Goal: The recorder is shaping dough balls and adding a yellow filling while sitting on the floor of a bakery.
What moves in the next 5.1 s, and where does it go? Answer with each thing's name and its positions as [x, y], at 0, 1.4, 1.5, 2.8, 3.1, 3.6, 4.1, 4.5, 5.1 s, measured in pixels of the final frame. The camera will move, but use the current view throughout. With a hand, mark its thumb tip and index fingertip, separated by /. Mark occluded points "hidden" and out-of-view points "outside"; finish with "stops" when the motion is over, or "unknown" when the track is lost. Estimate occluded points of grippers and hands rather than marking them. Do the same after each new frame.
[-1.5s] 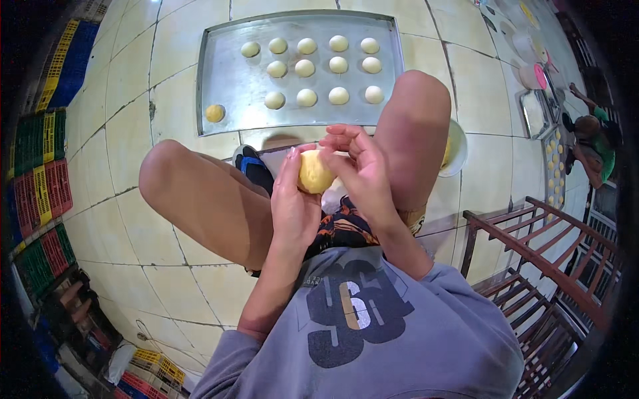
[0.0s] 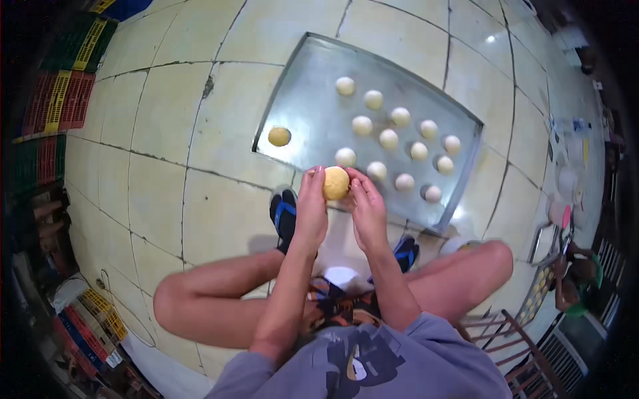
yellow-coated dough ball: [335, 184] [305, 90] stops
small lump of yellow filling: hidden hidden hidden hidden hidden [474, 219] [411, 188] [414, 192] [418, 199]
left hand: [318, 172]/[328, 168] [363, 192]/[365, 194] [366, 192]/[368, 193] [446, 173]/[443, 174] [441, 176]/[439, 185] [445, 162]/[459, 176] [408, 136]/[436, 146] [417, 153]/[438, 156] [417, 164]/[441, 165]
right hand: [353, 182]/[344, 171] [442, 248]/[443, 248] [439, 244]/[440, 245] [442, 241]/[440, 244] [449, 245]/[447, 245] [476, 228]/[485, 214] [400, 213]/[415, 184] [406, 216]/[422, 185] [402, 224]/[417, 192]

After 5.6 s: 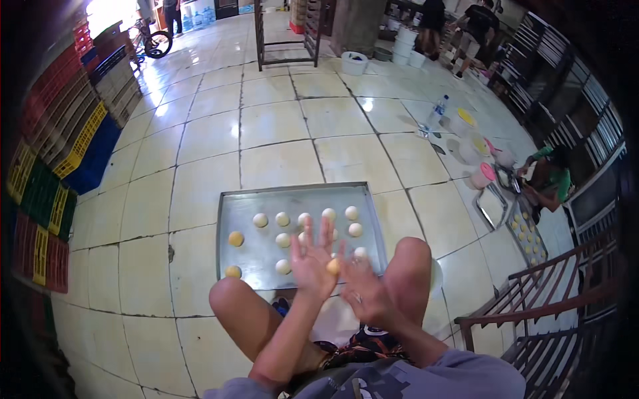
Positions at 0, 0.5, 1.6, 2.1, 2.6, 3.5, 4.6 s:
round dough ball: [261, 219] [261, 219] [269, 231] [263, 212] [338, 261] [338, 273] [336, 271]
small lump of yellow filling: [333, 266] [340, 267] [351, 315] [347, 287] [367, 259] [348, 274] [344, 273]
left hand: [314, 242]/[334, 227] [296, 256]/[315, 243] [274, 240]/[262, 225] [248, 190]/[268, 200] [302, 240]/[342, 243] [339, 271]/[340, 257] [345, 272]/[337, 254]
right hand: [342, 285]/[339, 259] [345, 271]/[341, 259] [353, 312]/[350, 311] [346, 288]/[345, 283] [366, 270]/[373, 245] [352, 289]/[357, 274] [351, 285]/[354, 270]

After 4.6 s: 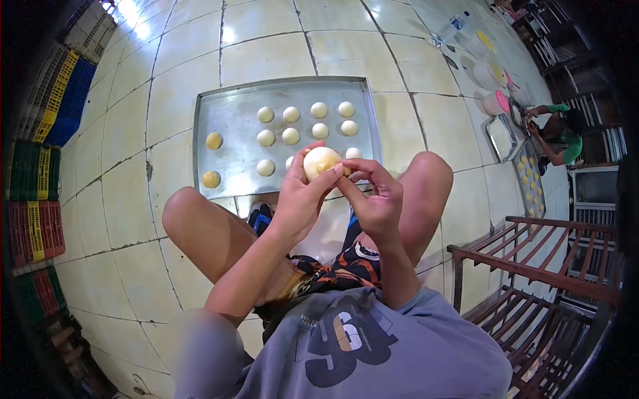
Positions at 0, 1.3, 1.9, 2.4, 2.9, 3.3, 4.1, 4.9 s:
round dough ball: [321, 165] [324, 181] [341, 207] [340, 215] [350, 208] [350, 205] [339, 197] [334, 188]
left hand: [333, 166]/[325, 145] [331, 181]/[331, 158] [350, 234]/[356, 199] [343, 241]/[352, 204] [363, 227]/[366, 196] [340, 172]/[356, 182] [331, 172]/[347, 175] [318, 164]/[340, 167]
right hand: [340, 184]/[344, 165] [451, 182]/[448, 173] [337, 211]/[331, 177] [343, 190]/[336, 170] [354, 196]/[347, 175] [359, 185]/[351, 170] [350, 185]/[349, 167] [347, 182]/[351, 160]

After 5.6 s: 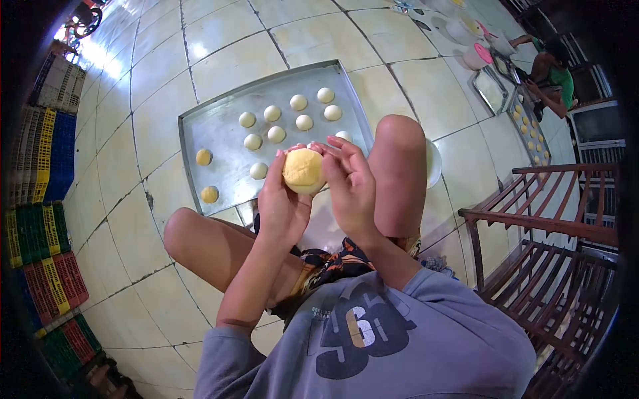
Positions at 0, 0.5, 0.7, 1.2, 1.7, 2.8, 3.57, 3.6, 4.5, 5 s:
round dough ball: [305, 171] [291, 159] [317, 158] [313, 170] [310, 169] [317, 159] [312, 163] [313, 161] [328, 155] [324, 154]
left hand: [280, 154]/[302, 148] [267, 150]/[287, 135] [280, 151]/[303, 141] [292, 152]/[312, 148] [287, 153]/[306, 148] [289, 151]/[303, 143] [291, 141]/[309, 139] [291, 141]/[309, 138] [304, 139]/[321, 139] [290, 141]/[309, 138]
right hand: [321, 162]/[324, 141] [333, 162]/[331, 142] [342, 151]/[337, 131] [319, 156]/[323, 140] [319, 159]/[328, 140] [344, 143]/[342, 134] [342, 143]/[334, 135] [346, 140]/[338, 132] [323, 133]/[319, 125] [323, 139]/[316, 130]

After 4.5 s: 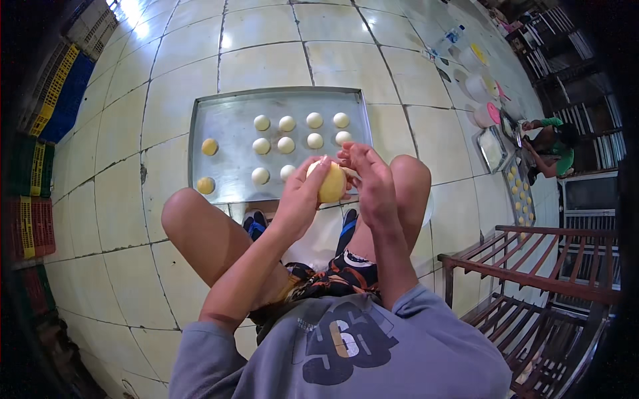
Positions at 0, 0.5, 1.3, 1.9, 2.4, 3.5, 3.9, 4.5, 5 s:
round dough ball: [327, 182] [325, 179] [320, 179] [347, 216] [313, 202] [217, 115] stops
left hand: [323, 160]/[337, 164] [308, 158]/[327, 160] [288, 155]/[332, 158] [318, 156]/[367, 202] [283, 189]/[287, 187] [330, 227]/[302, 179] [383, 224]/[373, 192] [375, 171]/[360, 150] [361, 185]/[356, 162]
right hand: [341, 159]/[338, 150] [341, 165]/[335, 155] [352, 163]/[342, 150] [391, 158]/[339, 176] [306, 221]/[294, 184] [348, 141]/[349, 130] [437, 219]/[439, 226] [396, 182]/[407, 190] [384, 216]/[385, 217]

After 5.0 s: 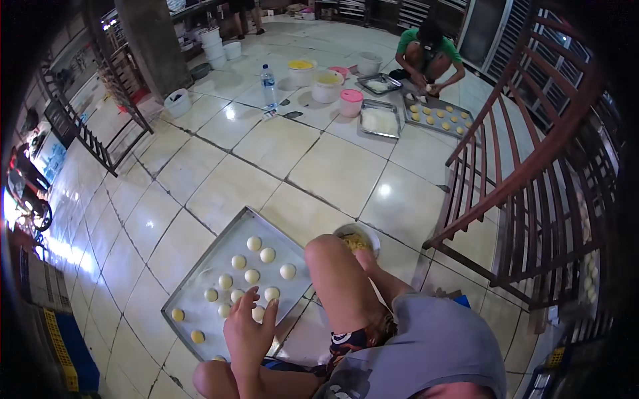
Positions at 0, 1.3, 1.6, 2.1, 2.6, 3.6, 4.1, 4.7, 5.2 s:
round dough ball: [242, 324] [242, 324] [242, 324] [242, 324] [242, 324] [287, 309] [234, 278] [265, 275] [264, 282]
small lump of yellow filling: hidden hidden [279, 343] [289, 346] [333, 297] [349, 306] [233, 232] [261, 267] [277, 284]
left hand: [273, 306]/[258, 293] [224, 336]/[232, 309] [255, 342]/[260, 314] [263, 346]/[265, 316] [285, 333]/[282, 308] [280, 308]/[280, 312] [194, 285]/[222, 265] [229, 280]/[248, 257] [286, 274]/[255, 256]
right hand: [354, 259]/[357, 257] [290, 366]/[266, 352] [289, 363]/[266, 345] [310, 355]/[287, 339] [334, 306]/[324, 300] [350, 311]/[342, 306] [250, 249]/[221, 229] [283, 270]/[258, 259] [272, 267]/[240, 246]

